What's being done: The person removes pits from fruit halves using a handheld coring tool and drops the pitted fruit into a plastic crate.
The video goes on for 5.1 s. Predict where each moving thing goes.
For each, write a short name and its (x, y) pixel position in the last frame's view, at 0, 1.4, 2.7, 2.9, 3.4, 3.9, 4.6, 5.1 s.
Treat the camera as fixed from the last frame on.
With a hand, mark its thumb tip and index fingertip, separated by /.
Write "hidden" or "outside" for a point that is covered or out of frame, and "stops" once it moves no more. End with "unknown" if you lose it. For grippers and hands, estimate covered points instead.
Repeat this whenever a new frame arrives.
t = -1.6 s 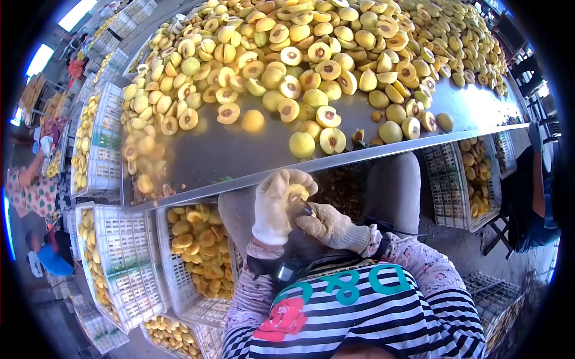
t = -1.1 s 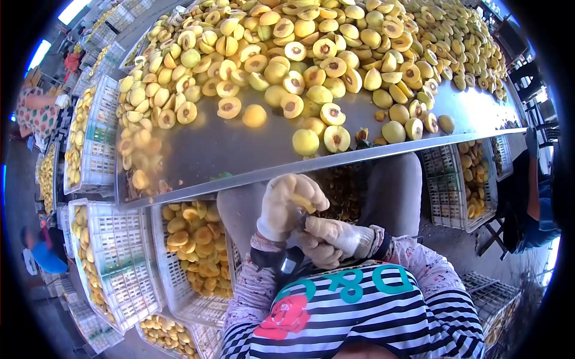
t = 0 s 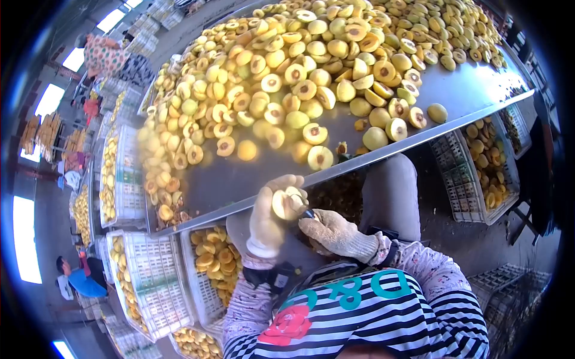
metal loop coring tool: (306, 213) (281, 234) (295, 206) (296, 206) (370, 150) (444, 166) (420, 145) (331, 192)
pale yellow peach half: (287, 204) (266, 221) (231, 241) (249, 221) (223, 234) hidden hidden hidden
small yellow peach piece: hidden hidden (240, 290) (240, 290) hidden hidden hidden (320, 213)
left hand: (264, 187)/(290, 180) (254, 209)/(264, 193) (213, 231)/(219, 216) (228, 206)/(237, 192) (229, 224)/(223, 216) (334, 194)/(332, 192) (344, 199)/(344, 187) (321, 217)/(322, 205)
right hand: (301, 225)/(306, 235) (271, 243)/(278, 247) (294, 223)/(300, 236) (296, 220)/(299, 235) (379, 155)/(361, 177) (441, 174)/(426, 183) (417, 149)/(406, 164) (330, 202)/(327, 208)

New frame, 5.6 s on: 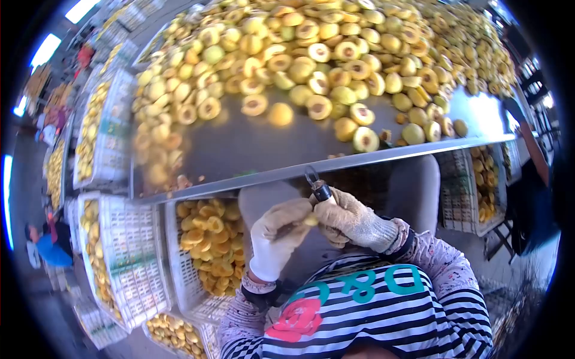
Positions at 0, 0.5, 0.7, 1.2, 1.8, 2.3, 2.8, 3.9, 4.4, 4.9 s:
metal loop coring tool: (318, 187) (215, 245) (202, 258) (201, 279) (200, 280) (203, 261) (477, 175) (357, 184) (334, 205) (343, 210)
small yellow peach piece: (309, 220) (197, 253) (189, 268) (195, 283) (189, 288) (186, 299) hidden hidden hidden hidden
yellow peach half: (254, 105) (254, 105) (254, 105) (254, 105) (254, 105) (254, 105) (254, 105) (347, 171) (330, 187) (342, 192)
left hand: (306, 228)/(306, 214) (199, 262)/(187, 254) (189, 275)/(182, 269) (196, 288)/(188, 281) (190, 291)/(184, 285) (183, 304)/(178, 295) (261, 119)/(255, 104) (338, 150)/(351, 148) (322, 156)/(332, 155) (334, 165)/(340, 152)
right hand: (316, 208)/(314, 210) (224, 253)/(229, 238) (214, 266)/(217, 253) (208, 287)/(212, 274) (205, 289)/(210, 276) (209, 272)/(219, 258) (477, 186)/(456, 191) (355, 198)/(348, 205) (329, 218)/(324, 223) (342, 223)/(332, 222)

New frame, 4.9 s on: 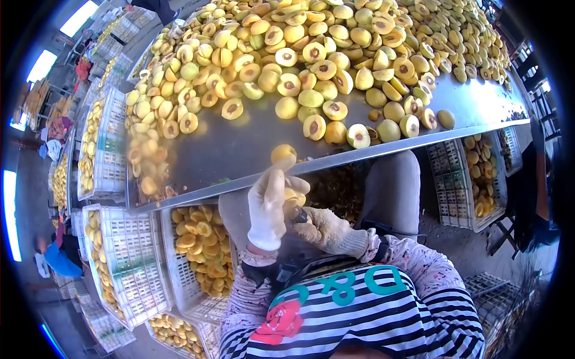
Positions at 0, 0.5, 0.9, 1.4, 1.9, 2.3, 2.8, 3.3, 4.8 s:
metal loop coring tool: (299, 215) (300, 218) (292, 223) (294, 202) (358, 189) (307, 208) (284, 214) (282, 219) (296, 222)
yellow peach half: (294, 198) (296, 201) (292, 210) hidden hidden hidden hidden hidden hidden
orange-yellow peach half: (284, 156) (284, 156) (284, 156) (284, 156) (294, 142) (288, 196) (270, 200) (275, 203) (294, 208)
left hand: (279, 173)/(291, 159) (279, 178)/(292, 161) (292, 182)/(311, 172) (214, 196)/(201, 185) (296, 142)/(297, 127) (265, 172)/(286, 174) (259, 176)/(272, 178) (264, 189)/(273, 174) (282, 216)/(293, 196)
right hand: (293, 228)/(293, 226) (292, 229)/(294, 238) (293, 222)/(306, 244) (302, 210)/(305, 233) (357, 205)/(347, 216) (302, 220)/(303, 224) (273, 226)/(276, 223) (272, 232)/(274, 229) (307, 211)/(312, 247)

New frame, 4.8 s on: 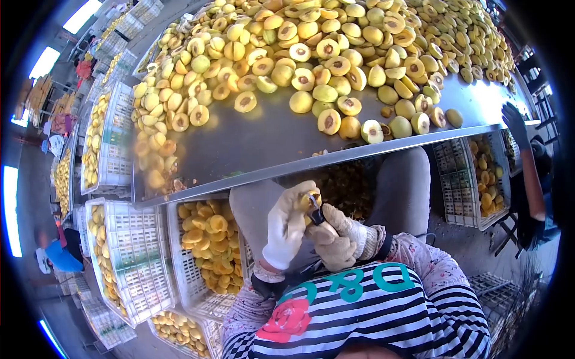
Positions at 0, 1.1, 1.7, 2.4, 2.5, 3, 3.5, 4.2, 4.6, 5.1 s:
metal loop coring tool: (316, 214) (341, 175) (323, 188) (313, 203) (314, 208) (312, 216) (310, 207) (384, 169) (354, 180) (308, 194)
yellow peach half: (245, 101) (255, 102) (310, 179) (305, 186) (306, 195) (312, 196) (307, 181) hidden hidden hidden
yellow peach half: (329, 121) (329, 121) (329, 121) (329, 121) (329, 121) (329, 121) (329, 121) (332, 123) (325, 163) (301, 181)
left hand: (301, 208)/(312, 188) (260, 102)/(253, 91) (294, 157)/(308, 157) (296, 165)/(305, 156) (308, 173)/(320, 167) (315, 182)/(329, 183) (292, 161)/(308, 155) (333, 126)/(340, 111) (331, 143)/(335, 140) (285, 161)/(296, 154)
right hand: (327, 202)/(332, 239) (345, 188)/(346, 200) (317, 198)/(314, 201) (302, 216)/(303, 216) (305, 221)/(305, 224) (314, 214)/(325, 237) (330, 202)/(333, 236) (385, 179)/(375, 204) (352, 191)/(352, 205) (300, 204)/(300, 208)

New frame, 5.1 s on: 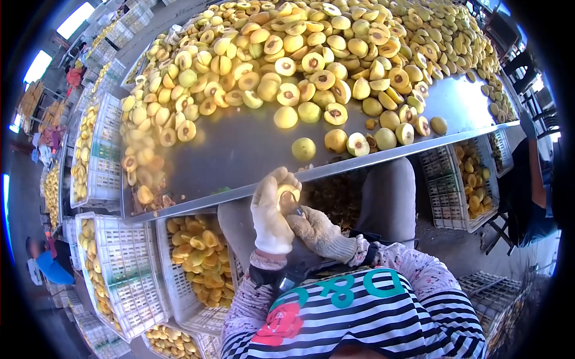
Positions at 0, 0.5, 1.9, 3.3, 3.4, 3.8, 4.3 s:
metal loop coring tool: (295, 209) (289, 222) (351, 185) (288, 231) (293, 261) (346, 196) (363, 186)
greenish-yellow peach half: (304, 149) (304, 149) (308, 161) (283, 209) (276, 208) hidden hidden
orange-yellow peach half: (336, 140) (336, 140) (336, 140) (336, 140) (336, 140) (336, 140) (319, 163)
left hand: (271, 178)/(283, 171) (265, 187)/(277, 177) (317, 165)/(322, 139) (269, 186)/(283, 173) (265, 187)/(277, 178) (309, 174)/(311, 154) (320, 156)/(327, 142)
right hand: (288, 219)/(288, 222) (282, 234)/(285, 245) (351, 199)/(351, 218) (300, 228)/(311, 253) (313, 263)/(325, 272) (344, 199)/(340, 226) (360, 199)/(360, 219)

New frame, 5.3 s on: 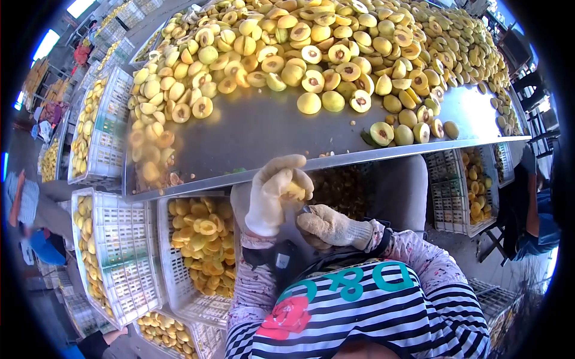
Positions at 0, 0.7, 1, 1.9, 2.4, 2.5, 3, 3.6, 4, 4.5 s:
metal loop coring tool: (305, 211) (292, 225) (294, 229) (426, 174) (374, 187) (352, 193) (306, 206) (329, 230) (423, 171) (411, 168)
orange-yellow peach half: (295, 190) (286, 205) (286, 210) hidden hidden hidden hidden hidden hidden hidden
greenish-yellow peach half: (382, 134) (382, 134) (382, 134) (382, 134) (363, 169) (344, 184) (296, 191) (286, 205) hidden hidden
left hand: (287, 169)/(302, 160) (276, 189)/(291, 175) (278, 194)/(300, 186) (381, 129)/(380, 118) (367, 162)/(371, 144) (337, 163)/(351, 155) (279, 167)/(293, 158) (291, 184)/(299, 179) (404, 147)/(402, 129) (326, 107)/(326, 99)
right hand: (297, 219)/(299, 234) (294, 222)/(306, 247) (309, 219)/(313, 253) (427, 183)/(409, 203) (370, 200)/(367, 214) (349, 204)/(344, 217) (297, 217)/(301, 227) (337, 226)/(346, 249) (422, 182)/(409, 201) (412, 178)/(401, 200)

